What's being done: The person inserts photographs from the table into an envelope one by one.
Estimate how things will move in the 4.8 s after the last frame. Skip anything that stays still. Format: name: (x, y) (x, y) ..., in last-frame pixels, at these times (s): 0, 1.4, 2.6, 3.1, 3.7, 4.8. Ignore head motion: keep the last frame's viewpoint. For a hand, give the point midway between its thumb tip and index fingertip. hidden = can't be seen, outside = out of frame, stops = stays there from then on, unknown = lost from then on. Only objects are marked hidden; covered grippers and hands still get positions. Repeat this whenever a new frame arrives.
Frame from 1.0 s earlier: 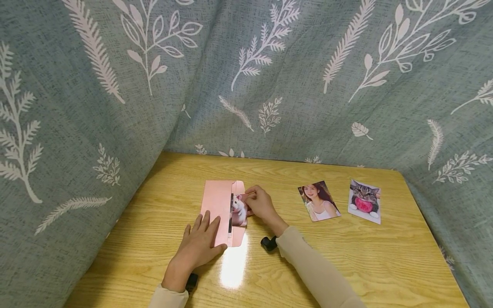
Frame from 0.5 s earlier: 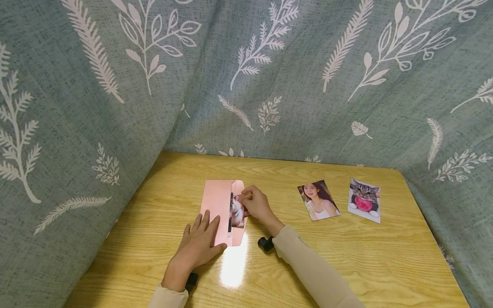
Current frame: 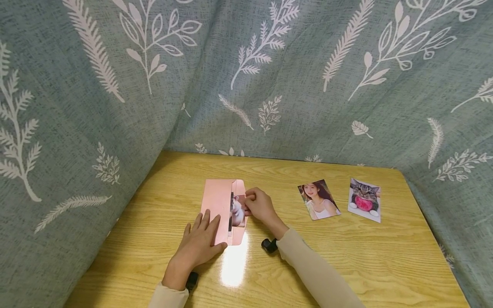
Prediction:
right hand: (239, 197) (240, 204) (234, 203) (230, 203) (227, 204) (260, 195)

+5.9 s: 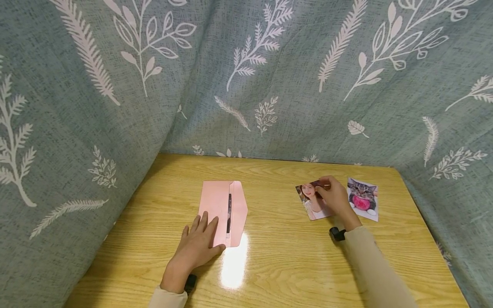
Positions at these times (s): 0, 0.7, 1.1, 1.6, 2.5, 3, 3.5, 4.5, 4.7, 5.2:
woman portrait photo: (313, 201) (314, 201) (314, 201) (315, 201) (308, 202) (299, 202) (290, 203) (269, 202) (265, 204) (256, 206)
right hand: (311, 183) (312, 183) (314, 183) (318, 182) (314, 183) (306, 183) (297, 183) (277, 183) (273, 184) (264, 185)

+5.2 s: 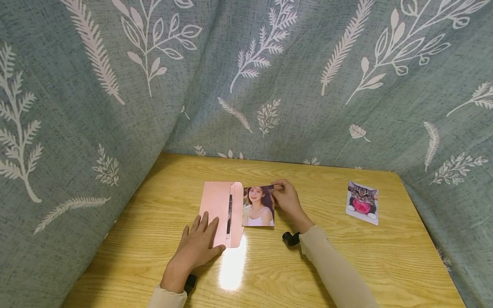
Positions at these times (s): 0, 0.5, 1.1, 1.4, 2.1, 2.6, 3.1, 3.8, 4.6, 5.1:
woman portrait photo: (258, 206) (251, 208) (247, 209) (248, 209) (244, 210) (242, 212) (241, 213) (240, 214) stops
right hand: (265, 186) (259, 188) (254, 189) (254, 189) (250, 191) (246, 192) (244, 193) (240, 194) (237, 196) (235, 196)

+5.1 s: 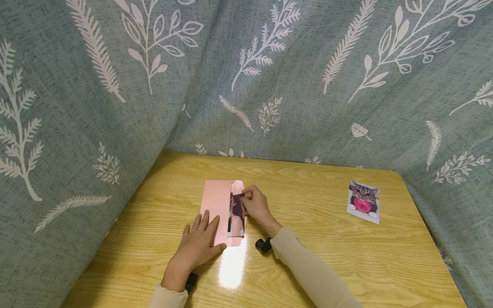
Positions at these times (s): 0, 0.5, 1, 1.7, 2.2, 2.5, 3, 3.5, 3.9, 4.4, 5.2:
right hand: (236, 195) (239, 197) (241, 206) (242, 207) (239, 207) (238, 207) (235, 207) (232, 208) (230, 208) (229, 209) (238, 206)

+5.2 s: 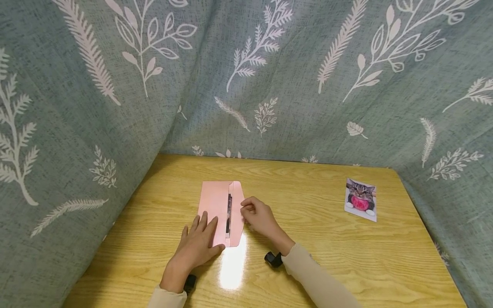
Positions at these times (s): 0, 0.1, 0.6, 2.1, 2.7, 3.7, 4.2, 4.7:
cat with pink heart photo: (360, 200) (360, 200) (360, 200) (360, 199) (359, 200) (343, 199) (325, 197) (307, 200)
right hand: (235, 207) (242, 204) (276, 195) (361, 187) (368, 188) (351, 183) (335, 182) (316, 183)

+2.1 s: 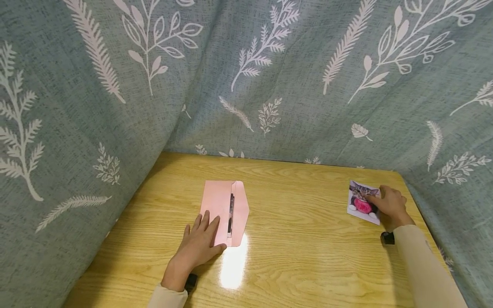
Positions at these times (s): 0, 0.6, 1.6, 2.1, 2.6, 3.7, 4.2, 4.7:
cat with pink heart photo: (364, 202) (363, 203) (346, 201) (329, 199) (310, 201) (274, 203) (262, 203) (256, 203)
right hand: (365, 189) (372, 191) (355, 185) (338, 184) (319, 185) (283, 185) (270, 184) (265, 185)

